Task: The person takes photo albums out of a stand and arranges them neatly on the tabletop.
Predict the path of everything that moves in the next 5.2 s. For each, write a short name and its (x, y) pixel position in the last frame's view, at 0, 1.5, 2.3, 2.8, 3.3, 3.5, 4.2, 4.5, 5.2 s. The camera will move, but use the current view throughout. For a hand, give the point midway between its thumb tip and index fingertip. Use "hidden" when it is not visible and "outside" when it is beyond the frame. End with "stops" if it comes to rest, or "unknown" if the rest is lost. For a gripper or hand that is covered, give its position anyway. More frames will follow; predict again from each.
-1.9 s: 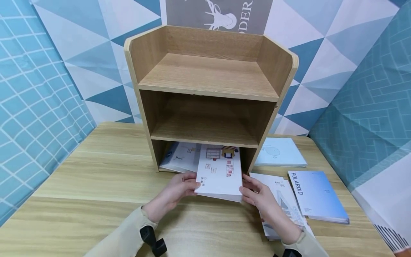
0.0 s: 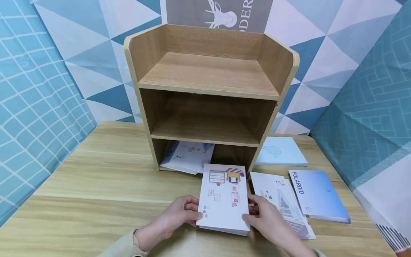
stack of white photo albums with red and yellow room illustration: (224, 198) (235, 205) stops
left hand: (199, 214) (207, 226) (189, 201) (179, 186) (175, 171) (171, 166) stops
right hand: (240, 207) (250, 212) (241, 195) (235, 176) (223, 169) (219, 167) (207, 164) stops

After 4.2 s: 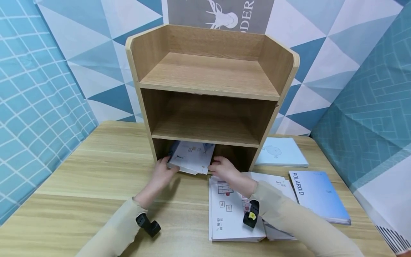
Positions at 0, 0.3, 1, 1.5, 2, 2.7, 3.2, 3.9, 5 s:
stack of white photo albums with blue and pink illustration: (192, 156) (192, 156) (193, 156) (190, 156) (189, 157) (187, 157) (189, 158) (191, 165) (188, 179)
left hand: (168, 163) (170, 164) (170, 163) (169, 163) (167, 162) (165, 163) (168, 165) (169, 173) (167, 177)
right hand: (208, 164) (207, 165) (207, 166) (203, 166) (203, 167) (201, 167) (204, 166) (207, 174) (204, 192)

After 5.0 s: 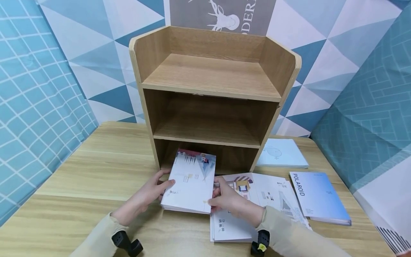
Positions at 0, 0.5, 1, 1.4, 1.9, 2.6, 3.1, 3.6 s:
stack of white photo albums with blue and pink illustration: (189, 180) (185, 191) (182, 200) (181, 200) (181, 201) (181, 202) (185, 201) hidden
left hand: (168, 177) (164, 189) (161, 197) (162, 197) (162, 199) stops
right hand: (206, 193) (203, 205) (200, 214) (197, 217) (197, 217) (198, 213) (203, 208) unknown

